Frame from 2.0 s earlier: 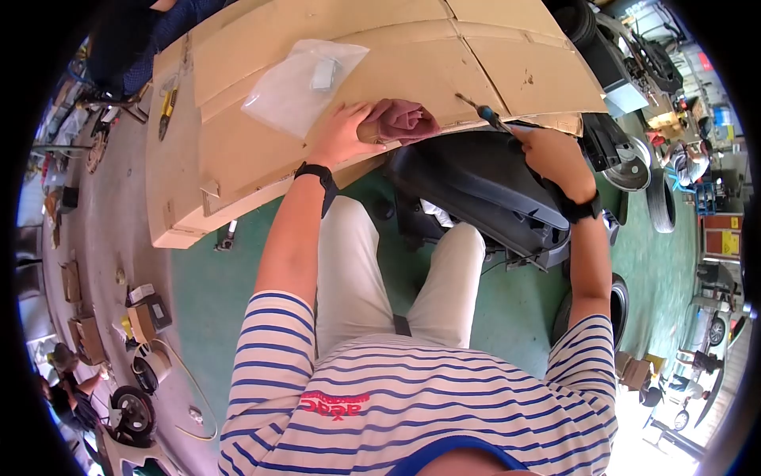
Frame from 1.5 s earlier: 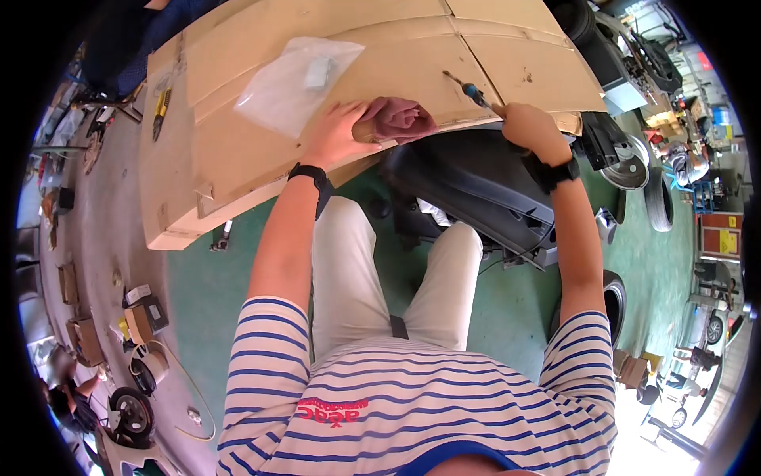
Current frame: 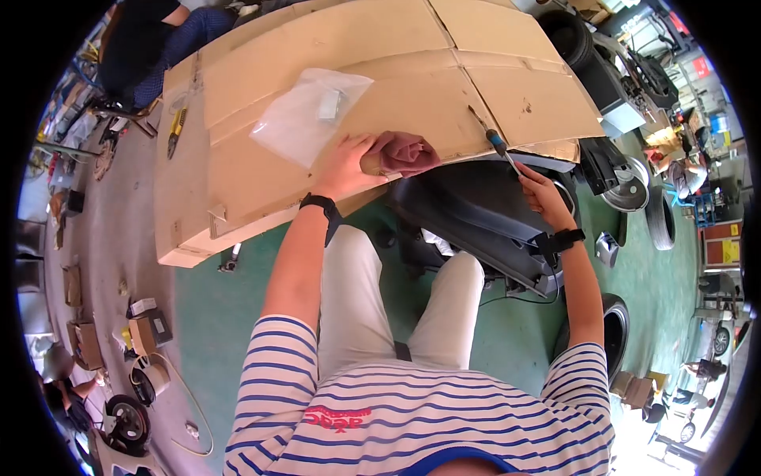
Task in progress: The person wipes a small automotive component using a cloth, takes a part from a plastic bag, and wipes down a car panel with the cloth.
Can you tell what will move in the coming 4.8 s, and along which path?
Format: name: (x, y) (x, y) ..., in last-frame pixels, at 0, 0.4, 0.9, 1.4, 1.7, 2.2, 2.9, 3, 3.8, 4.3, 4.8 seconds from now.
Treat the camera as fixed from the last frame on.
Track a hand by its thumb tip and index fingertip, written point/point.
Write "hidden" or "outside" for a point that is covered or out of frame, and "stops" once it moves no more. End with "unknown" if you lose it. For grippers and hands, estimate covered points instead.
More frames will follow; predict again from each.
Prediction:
maroon cloth: (404, 154) (404, 154) (404, 154) (382, 128) (375, 121) (381, 166) (442, 246) (446, 251) hidden hidden (484, 263)
long thin tool with teal and black grip: (495, 139) (493, 115) (483, 99) stops
left hand: (383, 177)/(374, 138) (382, 177)/(374, 137) (384, 178)/(374, 137) (384, 179)/(378, 132) (383, 177)/(371, 128) (385, 182)/(385, 147) (446, 263)/(443, 246) (445, 267)/(438, 259) unknown
right hand: (522, 177)/(515, 164) (518, 149)/(512, 132) (472, 135)/(480, 113) (388, 141)/(396, 112) (381, 133)/(390, 108) (397, 183)/(398, 172) (462, 251)/(460, 260) (471, 254)/(466, 260) unknown

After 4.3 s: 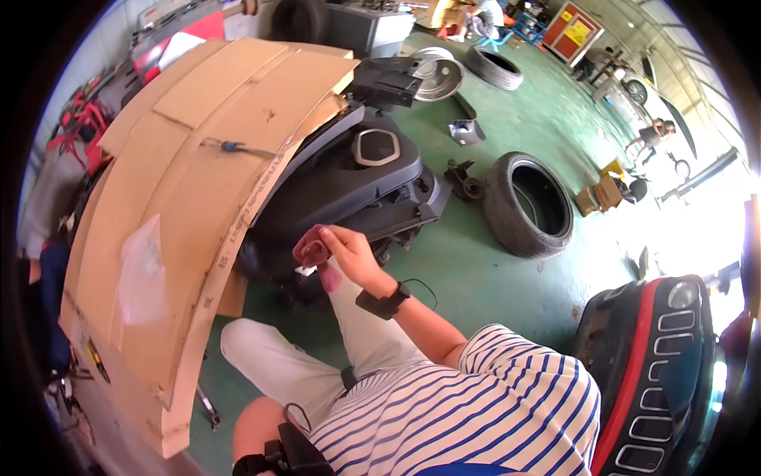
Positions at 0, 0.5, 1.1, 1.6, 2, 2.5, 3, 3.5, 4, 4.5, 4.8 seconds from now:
maroon cloth: hidden (299, 266) (276, 293) (280, 289) (276, 290) (298, 284) (303, 274) (276, 295) (283, 308) (291, 311) (293, 318)

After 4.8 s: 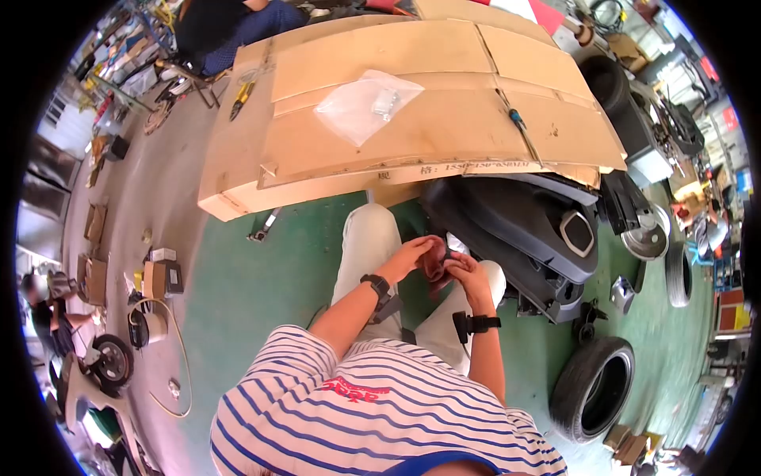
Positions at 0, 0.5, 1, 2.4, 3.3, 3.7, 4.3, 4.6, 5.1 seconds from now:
maroon cloth: (434, 262) (428, 283) (421, 281) (421, 261) (417, 270) (418, 267) (415, 275) (421, 263) (426, 271)
left hand: (430, 239)/(439, 241) (431, 268)/(434, 267) (420, 272)/(426, 260) (412, 264)/(407, 262) (410, 258)/(414, 254) (409, 260)/(416, 256) (413, 266)/(417, 262) (408, 257)/(409, 252) (414, 264)/(419, 262)
right hand: (451, 267)/(451, 255) (441, 272)/(441, 263) (421, 267)/(422, 258) (432, 258)/(432, 254) (440, 261)/(436, 254) (427, 270)/(422, 260) (425, 270)/(424, 265) (429, 259)/(428, 254) (438, 259)/(439, 253)

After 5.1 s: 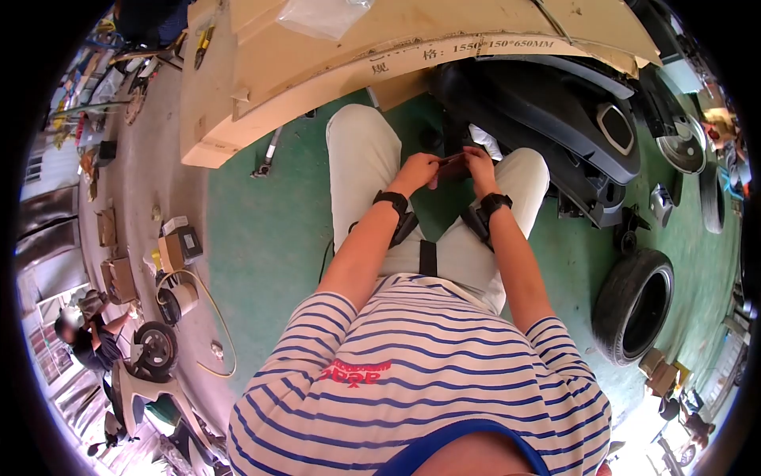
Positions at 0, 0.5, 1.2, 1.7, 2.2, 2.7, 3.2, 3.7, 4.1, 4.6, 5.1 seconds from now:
maroon cloth: (449, 169) (426, 145) (428, 140) (430, 148) (442, 145) (434, 151) (431, 142) (421, 122) (426, 125) (416, 117) (436, 122)
round black plastic cap: (430, 138) (430, 138) (430, 138) (430, 138) (430, 138) (430, 138) hidden hidden hidden (424, 105) (415, 124)
left hand: (434, 162)/(440, 160) (435, 155)/(436, 150) (443, 154)/(443, 151) (443, 154)/(443, 151) (447, 158)/(449, 154) (448, 158)/(450, 155) (441, 158)/(439, 148) (428, 147)/(422, 134) (433, 145)/(429, 133) (427, 136)/(421, 122) (398, 118)/(412, 125)
right hand: (463, 154)/(462, 147) (474, 144)/(472, 145) (481, 134)/(477, 139) (486, 134)/(486, 141) (485, 138)/(486, 142) (489, 138)/(489, 142) (435, 148)/(436, 152) (416, 140)/(421, 138) (420, 150)/(425, 145) (431, 104)/(433, 102) (448, 136)/(442, 119)

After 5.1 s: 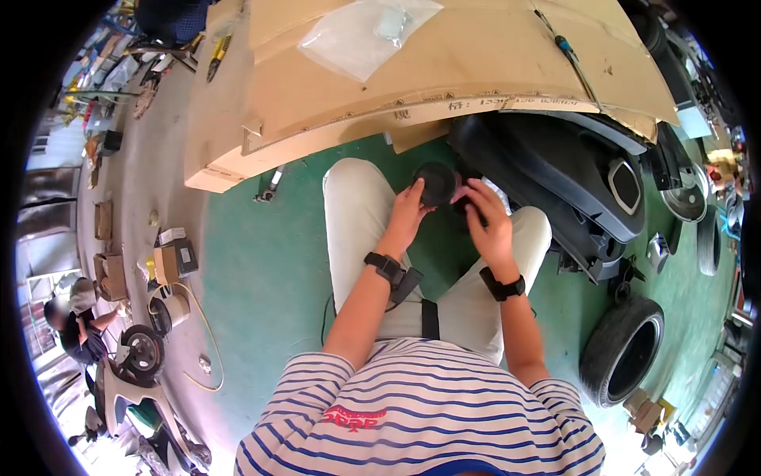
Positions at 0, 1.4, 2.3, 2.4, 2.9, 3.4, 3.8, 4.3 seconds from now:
maroon cloth: (458, 190) (447, 225) (446, 220) (444, 225) (449, 227) (450, 216) (449, 208) (471, 202)
round black plastic cap: (434, 184) hidden hidden hidden (445, 212) (439, 205) (429, 206) (434, 198)
left hand: (418, 178)/(431, 186) (445, 213)/(442, 218) (433, 203)/(433, 210) (436, 206)/(438, 220) (445, 208)/(451, 207) (440, 213)/(441, 195) (432, 200)/(433, 194) (422, 193)/(424, 195)
right hand: (469, 211)/(466, 192) (443, 225)/(448, 203) (451, 204)/(463, 202) (449, 207)/(458, 206) (461, 202)/(446, 201) (451, 214)/(453, 194) (456, 217)/(455, 188) (484, 205)/(487, 186)

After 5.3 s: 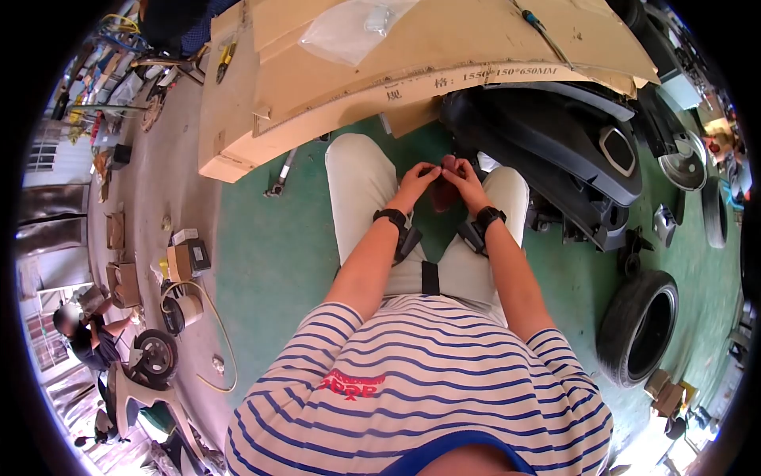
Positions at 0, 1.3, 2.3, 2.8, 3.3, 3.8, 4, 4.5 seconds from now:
left hand: (437, 168)/(437, 170) (430, 158)/(435, 160) (433, 161)/(427, 167) (430, 163)/(427, 170) (427, 160)/(428, 168) (415, 151)/(433, 158) (413, 151)/(430, 155) (429, 157)/(418, 154)
right hand: (445, 171)/(453, 168) (460, 159)/(460, 151) (447, 168)/(441, 159) (446, 168)/(438, 164) (450, 165)/(443, 159) (467, 156)/(457, 149) (473, 154)/(463, 142) (450, 164)/(441, 153)

